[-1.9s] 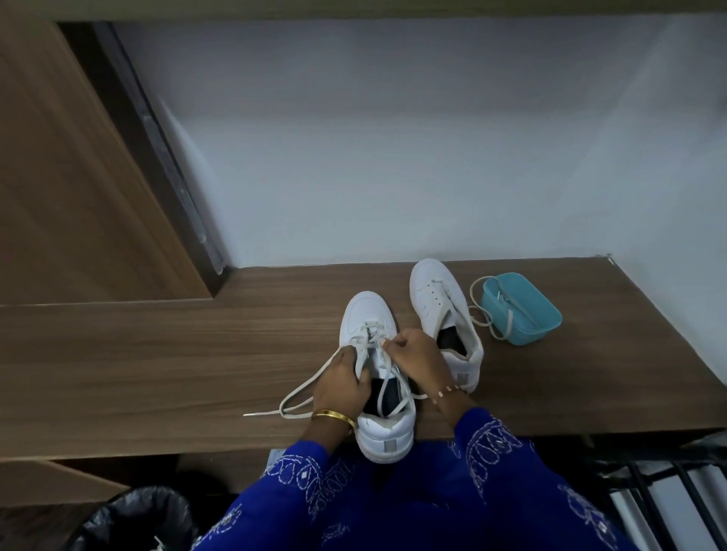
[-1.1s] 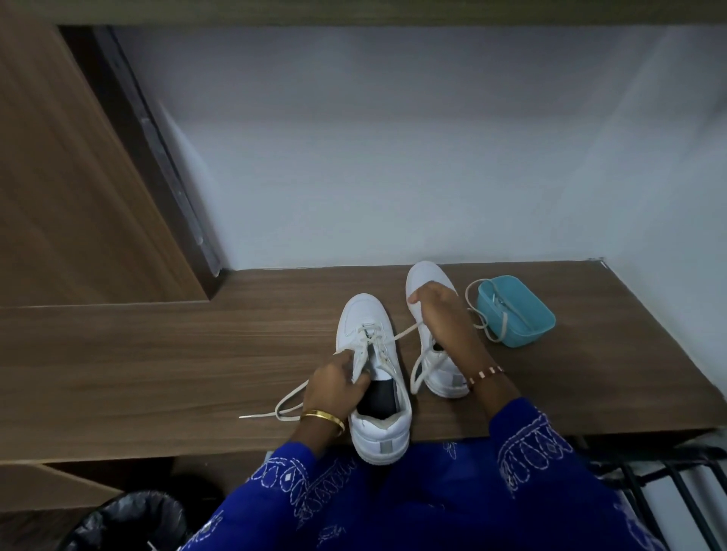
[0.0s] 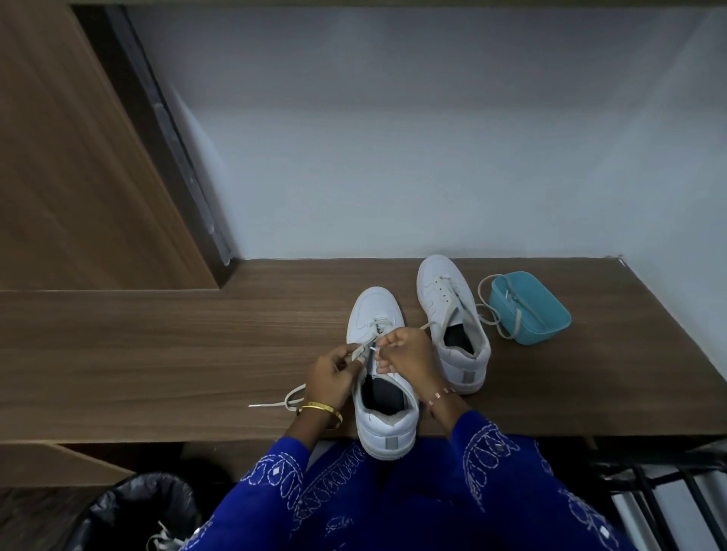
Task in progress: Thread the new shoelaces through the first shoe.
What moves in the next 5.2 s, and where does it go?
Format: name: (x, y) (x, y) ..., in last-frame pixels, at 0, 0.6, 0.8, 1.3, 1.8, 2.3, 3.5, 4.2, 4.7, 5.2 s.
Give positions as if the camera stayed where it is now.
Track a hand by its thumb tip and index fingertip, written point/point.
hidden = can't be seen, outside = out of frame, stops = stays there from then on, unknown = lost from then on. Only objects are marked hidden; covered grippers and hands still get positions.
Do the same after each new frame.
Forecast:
off-white shoelace: (373, 344) (370, 342) (367, 346) (351, 348) (373, 345) (352, 350) (360, 346) (355, 363) (342, 333) (366, 346)
left hand: (359, 362)/(368, 353) (362, 340)/(365, 351) (353, 341)/(356, 356) (258, 346)/(265, 334) (358, 345)/(354, 361) (292, 309)/(298, 317) (332, 353)/(327, 344) (322, 292)/(330, 302) (302, 293)/(312, 279) (300, 342)/(308, 352)
right hand: (386, 351)/(378, 348) (378, 347)/(377, 341) (380, 349)/(375, 343) (396, 363)/(399, 364) (391, 362)/(397, 364) (391, 362)/(397, 357) (393, 361)/(399, 359) (384, 351)/(388, 349) (348, 343)/(350, 351) (419, 310)/(416, 324)

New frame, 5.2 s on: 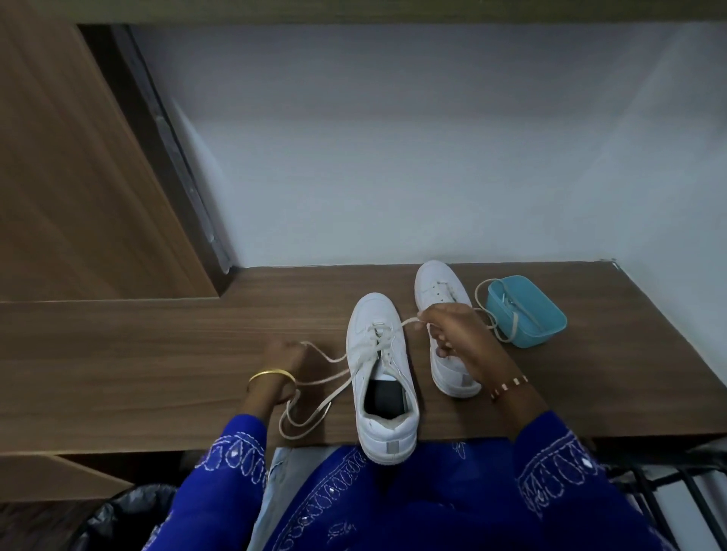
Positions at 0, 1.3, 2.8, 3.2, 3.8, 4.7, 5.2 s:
off-white shoelace: (366, 351) (387, 341) (388, 345) (387, 344) (388, 343) (379, 349) (387, 346)
left hand: (300, 348)/(307, 358) (388, 342)/(395, 344) (387, 352)/(391, 358) (385, 349)/(387, 348) (385, 352)/(386, 349) (380, 370)/(341, 342) (377, 372)/(352, 349)
right hand: (417, 314)/(414, 328) (399, 332)/(395, 338) (408, 367)/(399, 351) (407, 369)/(398, 352) (400, 343)/(400, 352) (401, 354)/(399, 358) (467, 263)/(473, 252)

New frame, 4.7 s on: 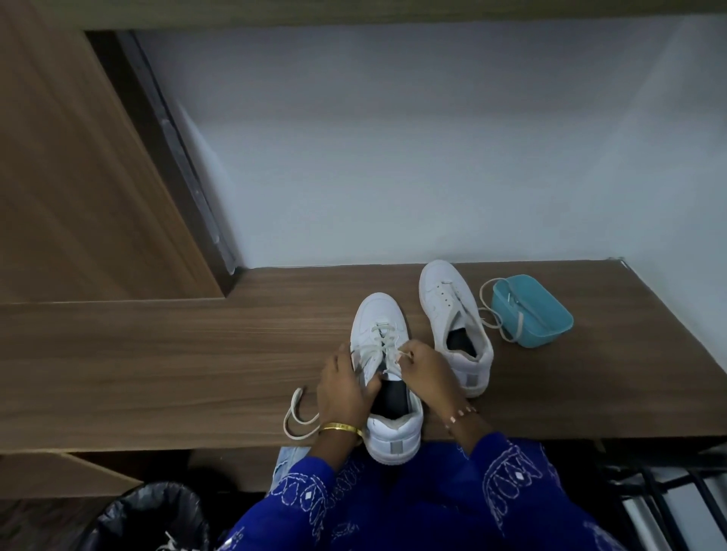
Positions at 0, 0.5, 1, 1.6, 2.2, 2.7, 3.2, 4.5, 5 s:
off-white shoelace: (383, 349) (390, 346) (387, 348) (394, 345) (382, 350) (379, 347) (376, 351) (369, 355) (375, 354)
left hand: (383, 370)/(345, 343) (380, 372)/(355, 349) (376, 375)/(358, 345) (375, 370)/(369, 353) (362, 364)/(367, 367) (362, 360)/(366, 380) (352, 348)/(356, 352) (280, 326)/(282, 340) (348, 350)/(346, 360)
right hand: (404, 354)/(403, 358) (470, 263)/(476, 251) (417, 333)/(413, 340) (431, 315)/(418, 313) (390, 362)/(385, 367) (382, 357)/(377, 363) (390, 388)/(397, 374) (402, 371)/(403, 373) (402, 374)/(404, 377)

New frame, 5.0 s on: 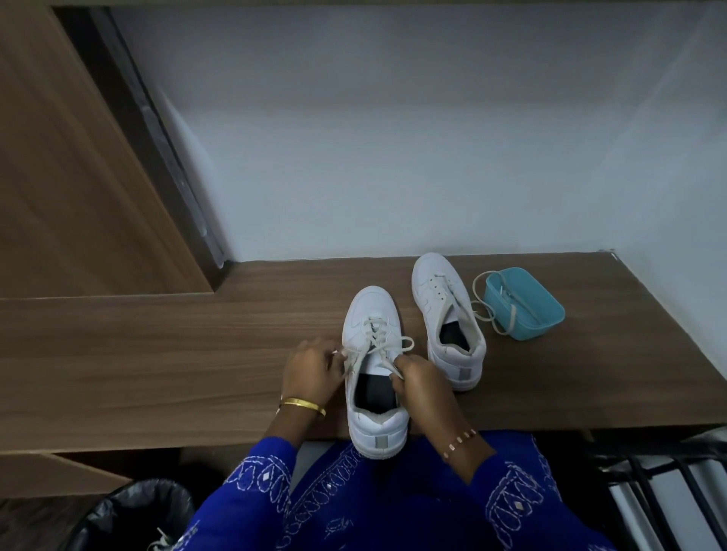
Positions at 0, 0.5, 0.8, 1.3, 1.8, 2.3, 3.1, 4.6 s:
off-white shoelace: (368, 349) (359, 352) (367, 346) (367, 349) (369, 347) (368, 345) (328, 338) (381, 333)
left hand: (340, 345)/(338, 355) (285, 339)/(290, 362) (347, 364)/(339, 330) (340, 370)/(340, 383) (342, 361)/(344, 358) (331, 347)/(336, 359) (326, 283)/(339, 279) (370, 335)/(382, 334)
right hand: (395, 369)/(397, 371) (396, 366)/(399, 369) (395, 366)/(398, 369) (395, 366)/(398, 369) (395, 366)/(397, 369) (394, 366)/(397, 368) (309, 368)/(325, 372) (393, 319)/(391, 319)

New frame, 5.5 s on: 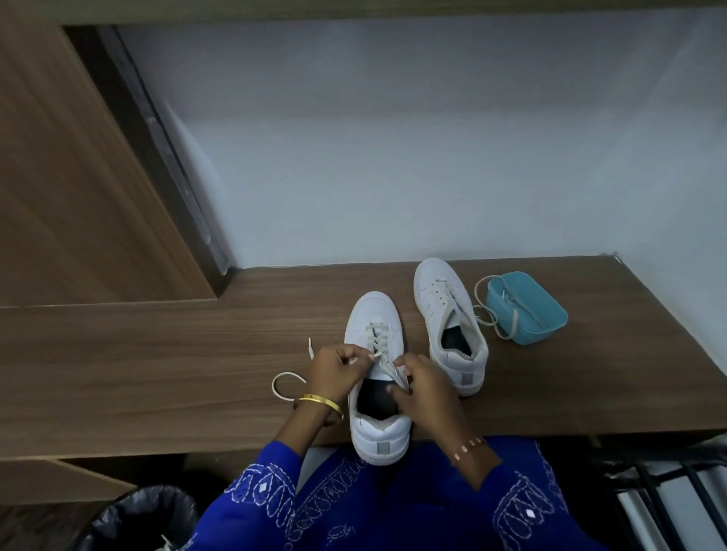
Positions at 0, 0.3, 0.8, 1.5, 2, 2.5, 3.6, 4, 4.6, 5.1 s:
off-white shoelace: (375, 353) (377, 353) (380, 351) (387, 353) (391, 357) (378, 356) (385, 355) (380, 353) stops
left hand: (369, 358)/(375, 363) (371, 367)/(373, 372) (384, 368)/(387, 372) (380, 364)/(382, 364) (374, 387)/(361, 350) (367, 381)/(362, 350) (367, 368)/(351, 378) (369, 362)/(348, 393) (353, 354)/(358, 357) (342, 327)/(353, 331)
right hand: (388, 385)/(392, 364) (407, 377)/(400, 372) (404, 377)/(398, 367) (403, 364)/(396, 362) (494, 287)/(480, 286) (390, 359)/(389, 348) (421, 327)/(426, 340) (402, 363)/(419, 387) (401, 351)/(398, 355) (415, 319)/(404, 320)

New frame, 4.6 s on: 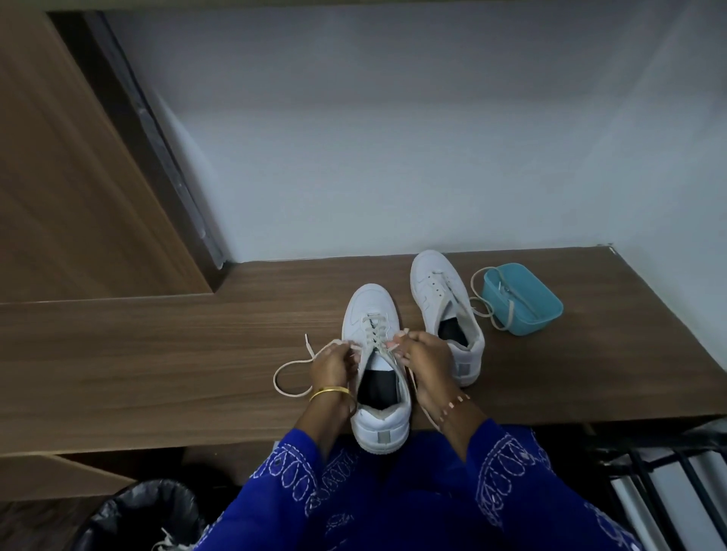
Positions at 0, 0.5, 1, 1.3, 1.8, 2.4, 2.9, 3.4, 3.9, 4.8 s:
off-white shoelace: (375, 343) (376, 340) (375, 319) (375, 314) (368, 313) (373, 315) (368, 314) (371, 305) (378, 351) (378, 351)
left hand: (351, 346)/(355, 349) (339, 319)/(350, 323) (377, 257)/(398, 266) (388, 262)/(395, 284) (371, 255)/(385, 270) (374, 269)/(366, 285) (351, 265)/(361, 272) (326, 267)/(333, 275) (290, 325)/(298, 340) (358, 350)/(353, 356)
right hand: (398, 342)/(395, 346) (412, 310)/(401, 311) (378, 190)/(366, 203) (372, 201)/(361, 227) (404, 281)/(403, 297) (374, 277)/(367, 287) (371, 280)/(375, 280) (419, 239)/(418, 256) (466, 306)/(472, 321) (413, 382)/(411, 375)

